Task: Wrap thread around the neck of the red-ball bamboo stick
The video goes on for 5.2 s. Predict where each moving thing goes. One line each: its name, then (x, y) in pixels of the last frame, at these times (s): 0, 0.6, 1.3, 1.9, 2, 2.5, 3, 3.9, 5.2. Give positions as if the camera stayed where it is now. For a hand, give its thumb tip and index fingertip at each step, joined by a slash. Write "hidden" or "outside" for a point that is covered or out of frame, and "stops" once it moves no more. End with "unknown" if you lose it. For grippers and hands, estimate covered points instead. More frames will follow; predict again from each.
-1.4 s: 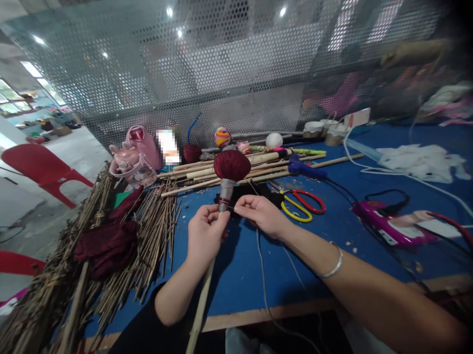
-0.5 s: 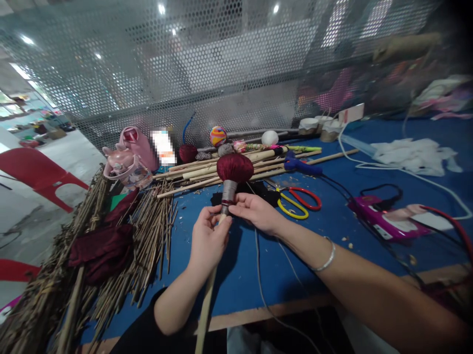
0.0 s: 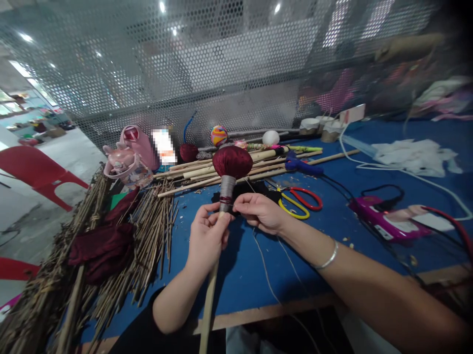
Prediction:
bamboo stick with dark red ball head: (227, 192) (238, 197) (228, 193) (232, 197) (232, 197) (226, 191) (229, 191) (226, 197) (227, 198)
thin grey thread: (262, 254) (262, 256) (267, 254) (264, 258) (266, 258) (271, 253) (268, 255) (269, 255) (266, 257)
left hand: (230, 212)/(220, 208) (236, 214)/(234, 215) (233, 213)/(223, 208) (238, 218)/(228, 212) (234, 215)/(226, 212) (226, 208)/(226, 213) (224, 209)/(225, 216) (226, 209)/(225, 219) (224, 212)/(225, 222)
right hand: (235, 206)/(236, 210) (234, 207)/(235, 208) (235, 204)/(239, 206) (228, 209)/(230, 209) (228, 208)/(229, 208) (237, 203)/(241, 207) (233, 204)/(239, 207) (230, 212)/(233, 215) (232, 216)/(234, 219)

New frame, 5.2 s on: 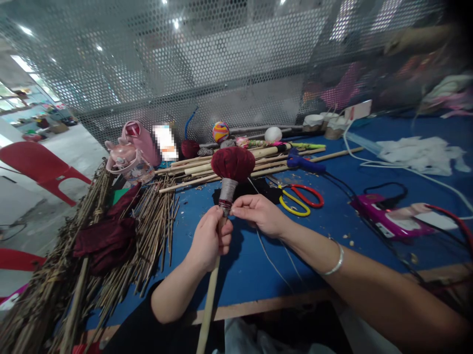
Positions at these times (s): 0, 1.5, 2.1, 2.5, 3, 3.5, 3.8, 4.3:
bamboo stick with dark red ball head: (227, 194) (229, 194) (236, 197) (224, 188) (228, 186) (238, 192) (237, 194) (231, 189)
thin grey thread: (265, 252) (268, 251) (270, 251) (276, 245) (272, 247) stops
left hand: (224, 208)/(225, 217) (227, 207)/(228, 219) (242, 216)/(228, 210) (229, 206)/(224, 206) (226, 205)/(225, 209) (230, 208)/(234, 217) (239, 214)/(229, 205) (234, 211)/(226, 208)
right hand: (232, 211)/(234, 215) (232, 208)/(236, 213) (233, 207)/(236, 208) (236, 203)/(239, 206) (236, 205)/(239, 209) (240, 205)/(235, 204) (234, 204)/(236, 205) (236, 203)/(236, 202)

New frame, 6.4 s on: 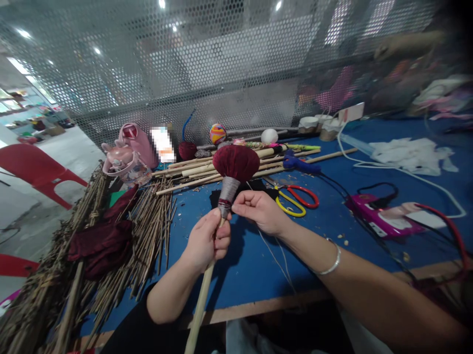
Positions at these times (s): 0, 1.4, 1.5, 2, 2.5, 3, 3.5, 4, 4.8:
thin grey thread: (268, 248) (282, 248) (282, 248) (281, 245) (278, 241) (268, 239) (267, 237) (263, 235) (265, 240)
left hand: (221, 209)/(228, 217) (229, 206)/(231, 221) stops

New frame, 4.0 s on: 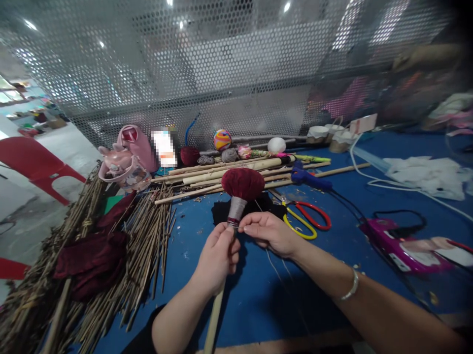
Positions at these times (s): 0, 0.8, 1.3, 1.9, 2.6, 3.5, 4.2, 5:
thin grey thread: (272, 265) (275, 273) (276, 272) (278, 276) (277, 279) (279, 283) (280, 280) (281, 287)
left hand: (234, 224)/(233, 234) (234, 225)/(234, 233) (233, 224)/(232, 229) (234, 226)/(233, 229) (233, 225)/(232, 232) (235, 230)/(234, 235) (235, 229)/(232, 236) (235, 228)/(244, 245)
right hand: (243, 227)/(239, 230) (245, 229)/(241, 229) (242, 229)/(238, 229) (243, 229)/(240, 229) (241, 233)/(239, 233) (240, 237)/(237, 237) (242, 231)/(240, 233) (245, 235)/(236, 225)

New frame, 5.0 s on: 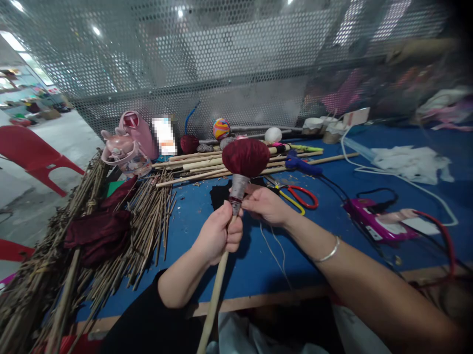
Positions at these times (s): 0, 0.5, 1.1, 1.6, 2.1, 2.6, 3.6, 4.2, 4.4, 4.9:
bamboo stick with dark red ball head: (237, 191) (236, 190) (235, 182) (235, 191) (232, 194) (221, 191) (224, 191) stops
thin grey thread: (271, 247) (271, 250) (275, 247) (271, 251) (274, 253) (268, 256) (261, 249) (264, 250) stops
left hand: (232, 198)/(240, 215) (244, 208)/(230, 204) (232, 197)/(230, 203) (232, 203)/(236, 209) (234, 199)/(233, 210) (223, 196)/(225, 206) (224, 198)/(228, 208) (227, 199)/(227, 211) stops
right hand: (241, 205)/(233, 200) (234, 201)/(235, 201) (242, 198)/(240, 204) (234, 201)/(237, 204) (232, 203)/(235, 207) (225, 197)/(228, 203) (239, 198)/(239, 193) (230, 211)/(233, 209) (229, 202)/(233, 208) (231, 193)/(228, 205)

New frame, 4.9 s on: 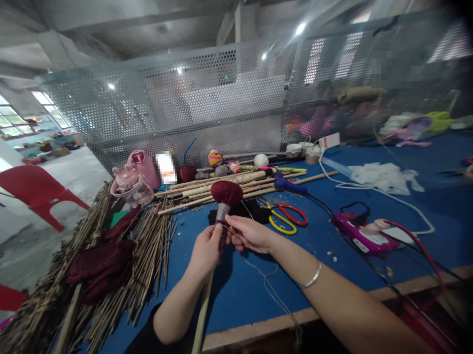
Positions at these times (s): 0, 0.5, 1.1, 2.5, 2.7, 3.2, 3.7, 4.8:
left hand: (224, 222)/(225, 235) (215, 224)/(219, 229) (217, 219)/(216, 229) (224, 223)/(217, 226) (222, 223)/(221, 228) (225, 224)/(224, 228) (218, 219)/(218, 227) (230, 229)/(219, 221)
right hand: (225, 216)/(223, 228) (222, 225)/(224, 230) (223, 223)/(224, 228) (227, 219)/(234, 223) (226, 219)/(231, 222) (221, 223)/(224, 227) (228, 221)/(230, 224) (224, 223)/(220, 224)

